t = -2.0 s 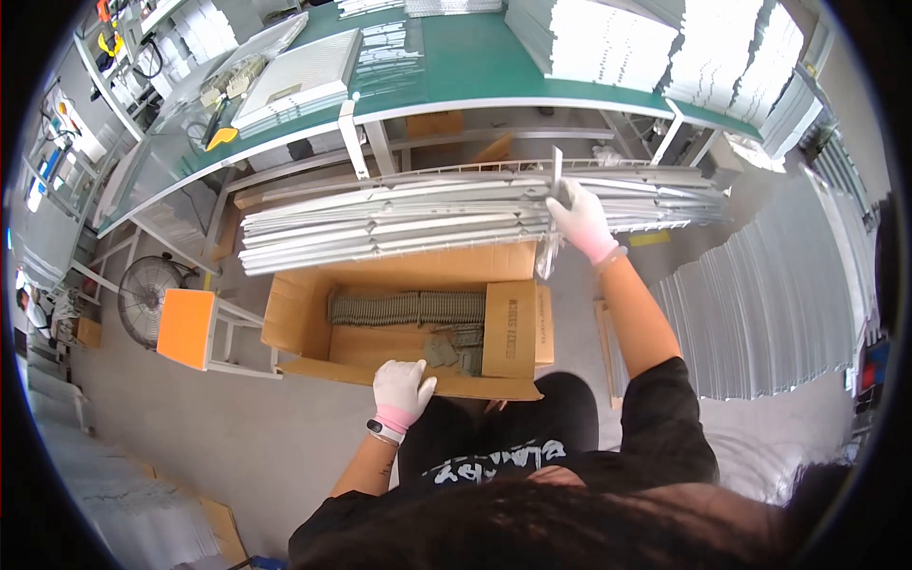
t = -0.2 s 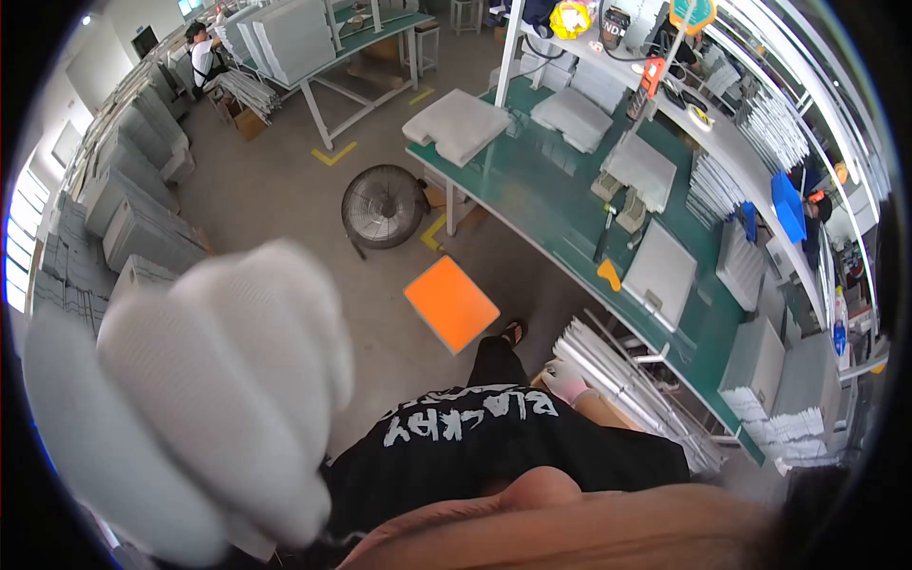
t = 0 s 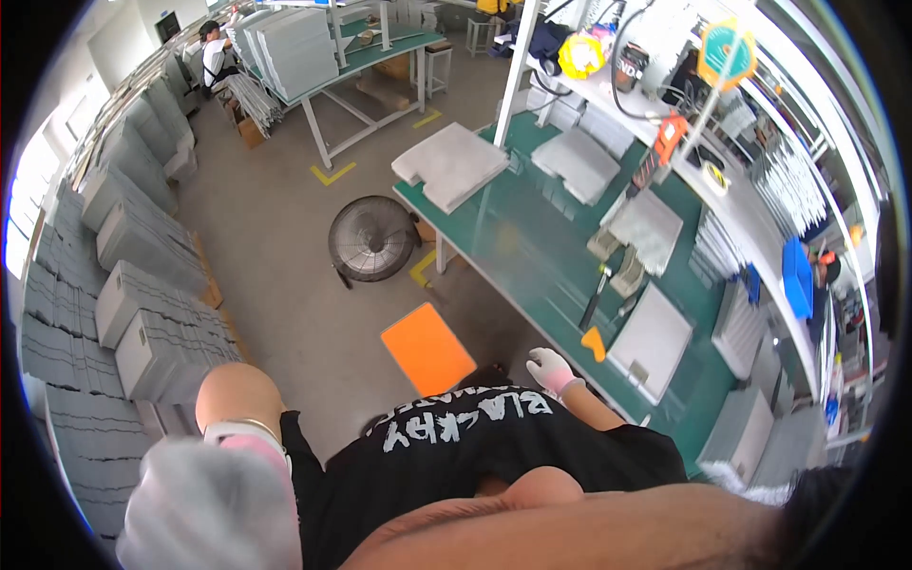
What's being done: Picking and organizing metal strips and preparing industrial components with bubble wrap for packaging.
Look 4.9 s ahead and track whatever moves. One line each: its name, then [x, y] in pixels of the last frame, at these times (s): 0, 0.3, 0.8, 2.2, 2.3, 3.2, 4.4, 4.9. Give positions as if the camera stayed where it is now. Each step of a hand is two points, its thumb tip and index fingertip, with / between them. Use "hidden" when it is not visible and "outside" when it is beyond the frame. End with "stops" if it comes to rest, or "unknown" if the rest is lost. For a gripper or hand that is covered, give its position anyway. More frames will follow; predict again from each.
fine grey notched mesh sheet: [450, 165] [450, 165] [454, 164] [520, 245] [528, 240] stops
translucent notched mesh sheet: hidden hidden hidden [581, 162] [581, 162] [578, 158] [593, 164] [601, 167]
right hand: [531, 363]/[533, 357] [530, 292]/[532, 284] [514, 275]/[522, 267] [528, 280]/[541, 267] [532, 278]/[545, 265] [597, 189]/[609, 181] [620, 193]/[624, 180] [627, 192]/[635, 182]

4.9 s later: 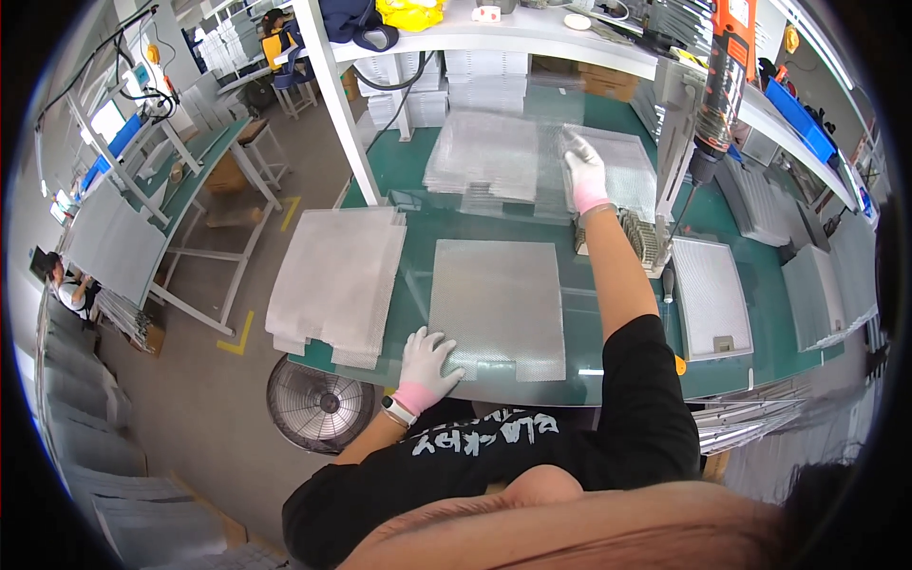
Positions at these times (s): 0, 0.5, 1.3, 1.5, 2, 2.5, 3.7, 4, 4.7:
translucent notched mesh sheet: [516, 142] [494, 272] [496, 303] [496, 303] [494, 305] [490, 301] [490, 301] [490, 301] hidden
translucent notched mesh sheet: hidden hidden [511, 174] [511, 174] [511, 174] [513, 173] [505, 113] [474, 174] [492, 286]
left hand: [461, 371]/[452, 342] [446, 347]/[430, 321] [449, 362]/[426, 333] [449, 362]/[426, 335] [450, 362]/[423, 330] [449, 360]/[446, 326] [456, 357]/[445, 323] [456, 357]/[446, 323] [452, 355]/[437, 316]
right hand: [566, 151]/[567, 132] [568, 322]/[562, 296] [538, 359]/[557, 325] [537, 358]/[555, 324] [542, 350]/[555, 325] [558, 211]/[573, 203] [560, 145]/[550, 142] [525, 171]/[519, 176] [542, 338]/[562, 304]

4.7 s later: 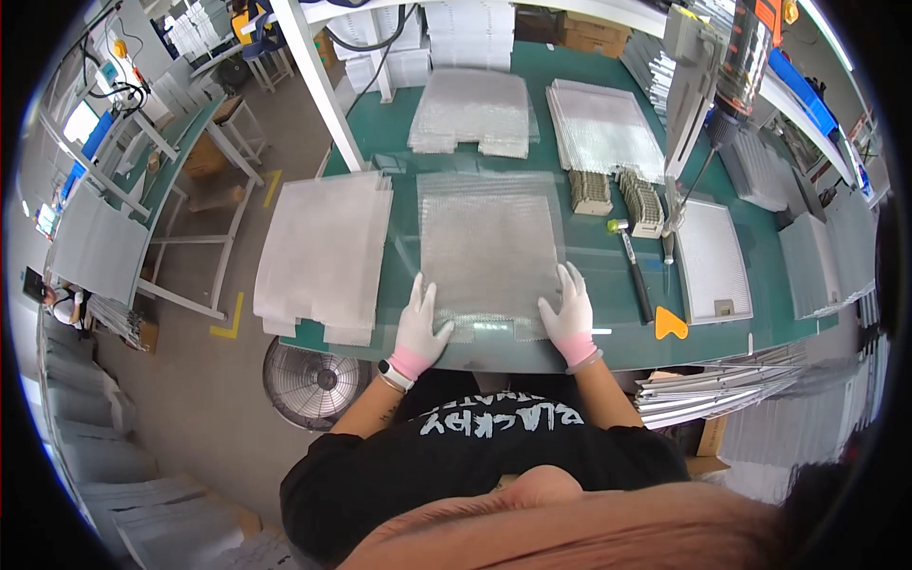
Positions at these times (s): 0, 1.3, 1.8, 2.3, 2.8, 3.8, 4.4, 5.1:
shiny silver notched mesh sheet: [606, 128] [606, 128] [606, 128] [606, 128] [606, 128] [606, 128] [605, 128] [458, 213]
left hand: [450, 323]/[432, 283] [446, 310]/[430, 279] [446, 313]/[429, 282] [443, 310]/[427, 280] [445, 310]/[430, 281] [444, 311]/[431, 280] [447, 318]/[429, 283] [461, 292]/[454, 265]
right hand: [542, 302]/[562, 266] [543, 305]/[553, 278] [543, 304]/[554, 276] [541, 303]/[551, 276] [542, 302]/[553, 275] [541, 304]/[551, 278] [581, 160]/[601, 153] [490, 336]/[513, 277]

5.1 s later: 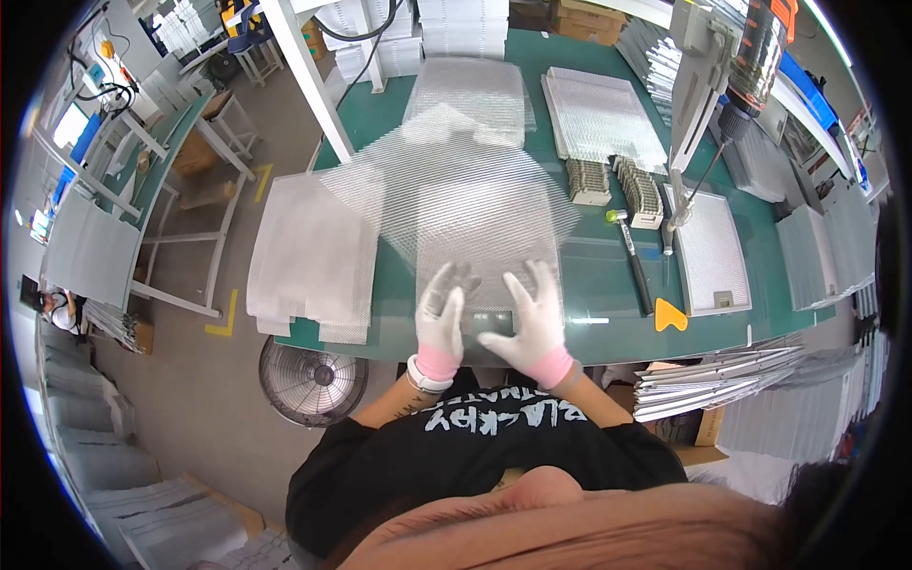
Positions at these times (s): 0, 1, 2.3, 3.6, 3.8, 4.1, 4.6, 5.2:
shiny silver notched mesh sheet: [453, 207] [486, 251] [490, 254] [489, 253] [488, 255] [494, 253] [491, 253] [574, 198]
left hand: [458, 288]/[450, 260] [453, 305]/[429, 266] [455, 304]/[433, 268] [448, 300]/[433, 267] [446, 300]/[423, 262] [450, 298]/[423, 259] [439, 302]/[419, 264] [458, 323]/[450, 281]
right hand: [489, 332]/[511, 272] [542, 312]/[562, 277] [513, 226]/[519, 196] [506, 199]/[509, 160] [533, 230]/[553, 190] [541, 308]/[563, 270] [543, 310]/[564, 269] [635, 280]/[648, 246]

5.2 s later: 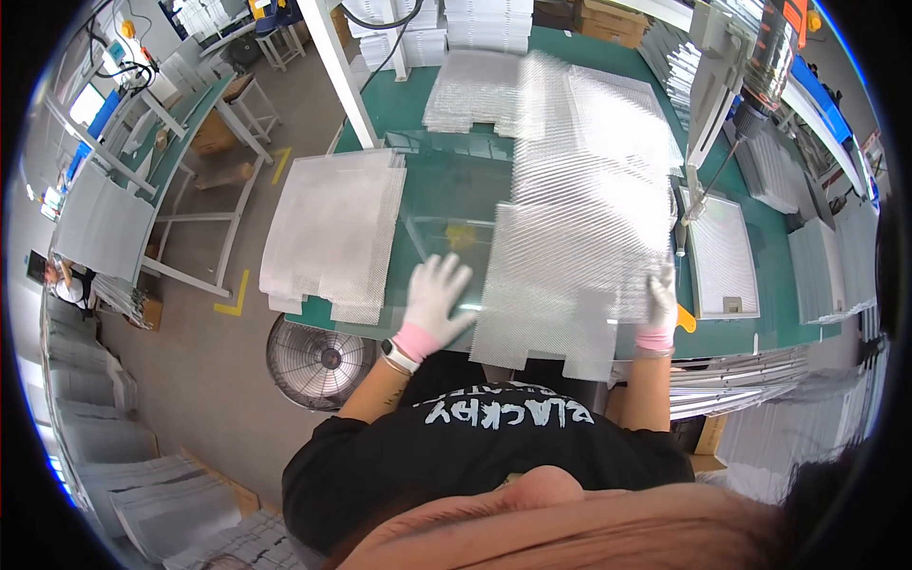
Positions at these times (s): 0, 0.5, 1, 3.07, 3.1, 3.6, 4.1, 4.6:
fine grey notched mesh sheet: [550, 289] [575, 329] [589, 307] [630, 340] [625, 336] [788, 326] [846, 94] hidden
shiny silver notched mesh sheet: [591, 192] [602, 167] [484, 232] [504, 226] [503, 224] [479, 228] [477, 231] [472, 242]
left hand: [470, 310]/[465, 266] [504, 374]/[522, 341] [520, 367]/[536, 340] [495, 271]/[496, 245] [496, 272]/[496, 246] [479, 275]/[475, 246] [477, 282]/[471, 254] [476, 291]/[469, 261]
right hand: [648, 278]/[662, 245] [666, 255]/[667, 234] [553, 274]/[574, 245] [689, 403]/[692, 380] [686, 397]/[687, 374] [828, 415]/[846, 401] unknown

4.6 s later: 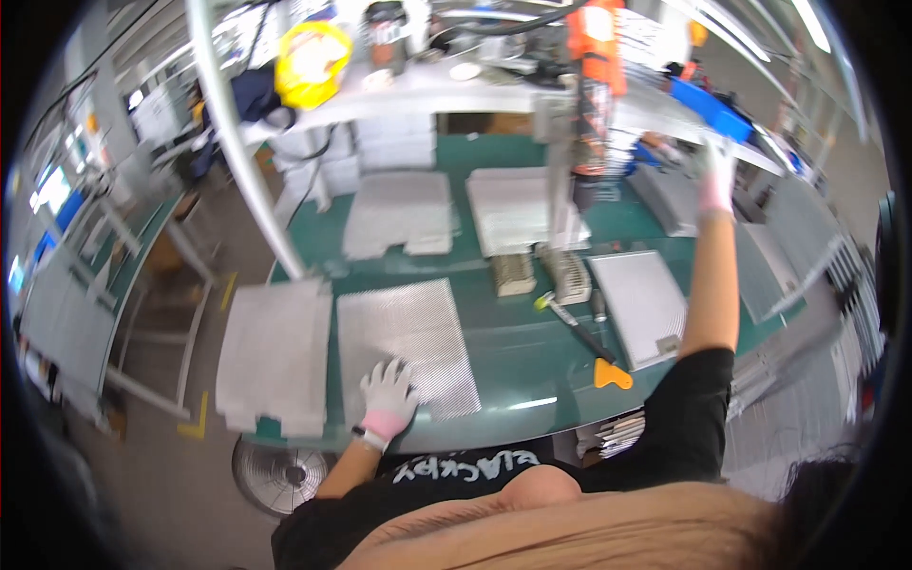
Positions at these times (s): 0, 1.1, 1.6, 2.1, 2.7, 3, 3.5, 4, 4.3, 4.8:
shiny silver notched mesh sheet: [406, 349] [399, 342] [491, 305] [541, 319] [452, 341] [449, 341] stops
fine grey notched mesh sheet: [274, 356] [274, 345] [269, 347] [432, 361] [448, 374] hidden hidden hidden hidden hidden
left hand: [416, 393]/[406, 366] [337, 407]/[303, 383] [295, 387]/[287, 384] [460, 421]/[454, 383] [403, 376]/[376, 348] [405, 376]/[375, 344] [402, 376]/[372, 344] [404, 376]/[375, 346] [402, 377]/[373, 344] [385, 398]/[367, 387]
right hand: [707, 137]/[718, 137] [442, 341]/[446, 332] [563, 330]/[555, 313] [597, 349]/[583, 335] [511, 347]/[505, 335] [504, 347]/[507, 334] [498, 350]/[509, 335] [496, 353]/[515, 338] [496, 356]/[520, 344] [522, 390]/[536, 379]

